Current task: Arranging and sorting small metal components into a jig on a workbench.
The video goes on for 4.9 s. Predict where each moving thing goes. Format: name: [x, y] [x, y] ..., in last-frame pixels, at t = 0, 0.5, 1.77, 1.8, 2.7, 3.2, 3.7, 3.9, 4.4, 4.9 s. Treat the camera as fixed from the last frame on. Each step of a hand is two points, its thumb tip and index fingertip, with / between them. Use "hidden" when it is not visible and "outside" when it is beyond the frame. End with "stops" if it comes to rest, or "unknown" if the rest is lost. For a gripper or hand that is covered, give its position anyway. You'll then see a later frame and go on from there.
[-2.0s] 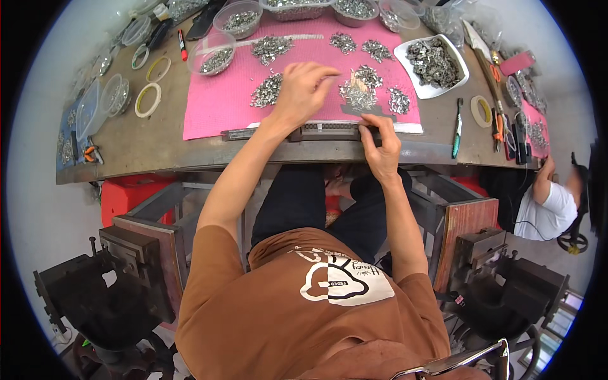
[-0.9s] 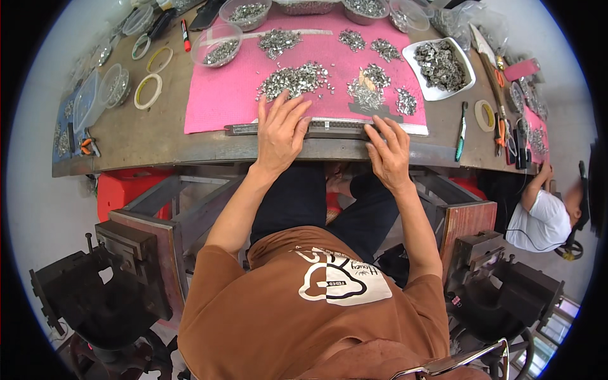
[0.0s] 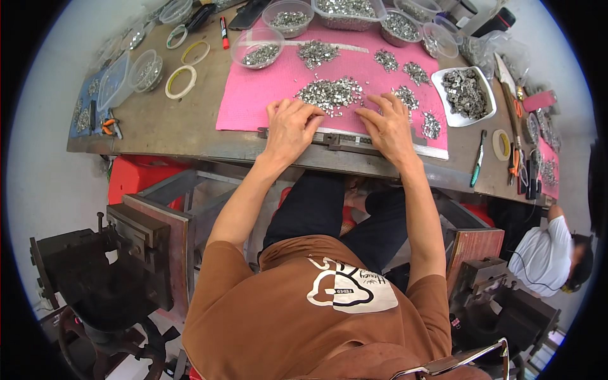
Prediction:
left hand: [320, 119]/[321, 113] [331, 114]/[331, 110] [349, 135]/[348, 131] [353, 139]/[351, 135] [329, 113]/[330, 109] [336, 115]/[333, 110] [331, 116]/[328, 114] [335, 117]/[329, 114] [331, 116]/[325, 114] [329, 118]/[326, 114]
right hand: [364, 117]/[360, 109] [347, 114]/[345, 110] [370, 129]/[372, 125] [373, 134]/[376, 129] [345, 119]/[347, 115] [356, 117]/[355, 112] [348, 117]/[347, 112] [358, 119]/[359, 114] [375, 145]/[376, 139] [361, 124]/[360, 119]

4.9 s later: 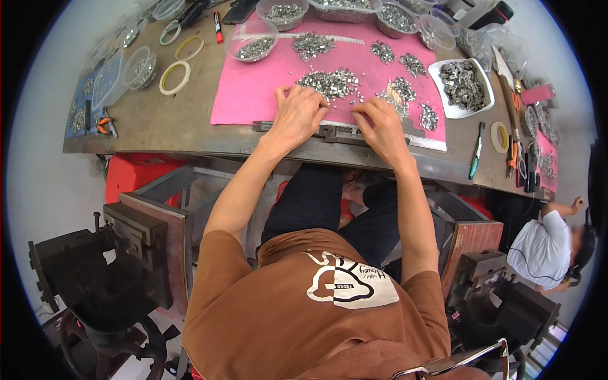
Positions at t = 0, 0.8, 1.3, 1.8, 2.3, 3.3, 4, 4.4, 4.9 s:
left hand: [325, 110]/[323, 106] [363, 134]/[363, 128] [346, 121]/[348, 105] [355, 137]/[350, 117] [333, 110]/[329, 106] [335, 109]/[333, 106] [363, 129]/[363, 125] [371, 138]/[372, 132] [345, 147]/[339, 125]
right hand: [357, 116]/[356, 111] [379, 134]/[382, 128] [379, 140]/[379, 134] [376, 122]/[375, 115] [345, 107]/[342, 102] [351, 109]/[353, 106] [388, 132]/[391, 129] [386, 140]/[386, 135] [380, 138]/[385, 132]

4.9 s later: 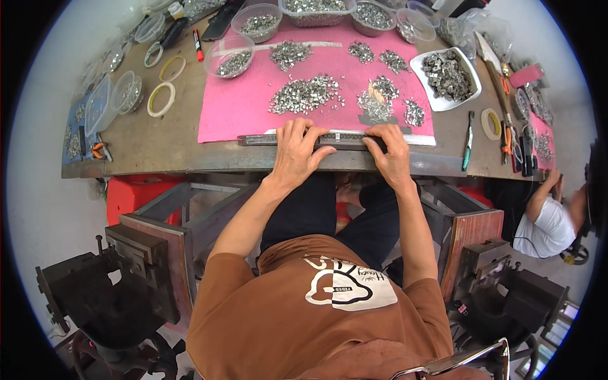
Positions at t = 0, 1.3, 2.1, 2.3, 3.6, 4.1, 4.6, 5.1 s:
left hand: [332, 152]/[323, 130] [330, 132]/[319, 103] [324, 130]/[323, 117] [326, 117]/[324, 111] [328, 113]/[326, 108] [330, 118]/[329, 114] stops
right hand: [366, 139]/[370, 132] [344, 104]/[333, 86] [366, 123]/[359, 114] [359, 119]/[357, 113] [351, 119]/[352, 114] stops

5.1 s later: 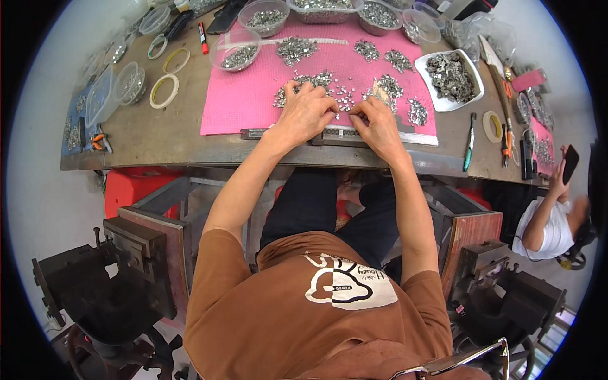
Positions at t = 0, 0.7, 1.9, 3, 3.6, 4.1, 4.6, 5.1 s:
left hand: [331, 115]/[332, 111] [330, 117]/[331, 114] [343, 135]/[342, 128] [339, 108]/[335, 107] [352, 132]/[350, 127] [337, 110]/[338, 107] [338, 105]/[340, 100] [338, 106]/[338, 102]

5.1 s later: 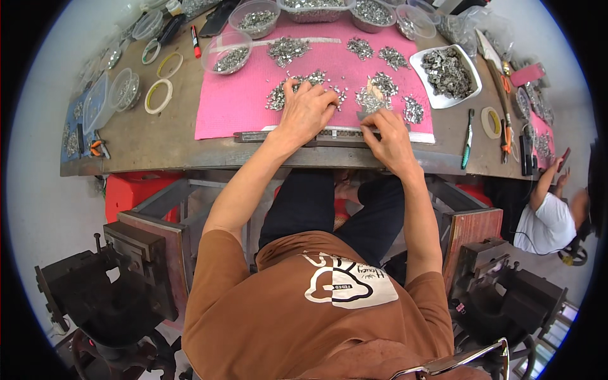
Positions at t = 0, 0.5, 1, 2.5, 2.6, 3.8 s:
long metal jig: [320, 138] [320, 138] [320, 138] [328, 139] [330, 140] [349, 143]
left hand: [332, 106]/[332, 103] [331, 107]/[329, 103] [357, 131]/[355, 127] [295, 134]/[295, 125] [279, 136]/[278, 127] [347, 146]/[356, 132]
right hand: [365, 127]/[366, 123] [365, 122]/[364, 118] [360, 100]/[361, 96] [392, 129]/[389, 128] [392, 128]/[389, 128] [385, 150]/[383, 145]

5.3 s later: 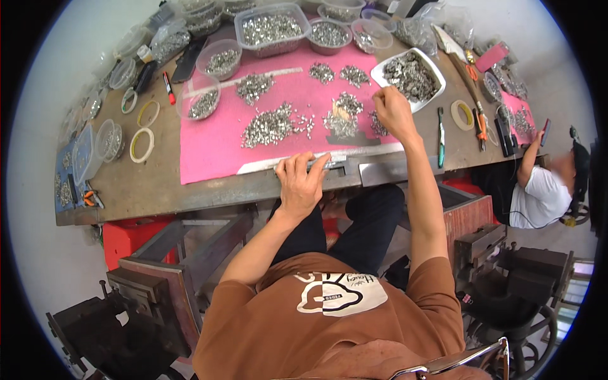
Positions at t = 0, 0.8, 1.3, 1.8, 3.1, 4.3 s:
right hand: [376, 97]/[378, 98] [349, 157]/[352, 154] [341, 158]/[345, 156] [340, 158]/[345, 155] [341, 157]/[345, 156] [345, 170]/[342, 160]

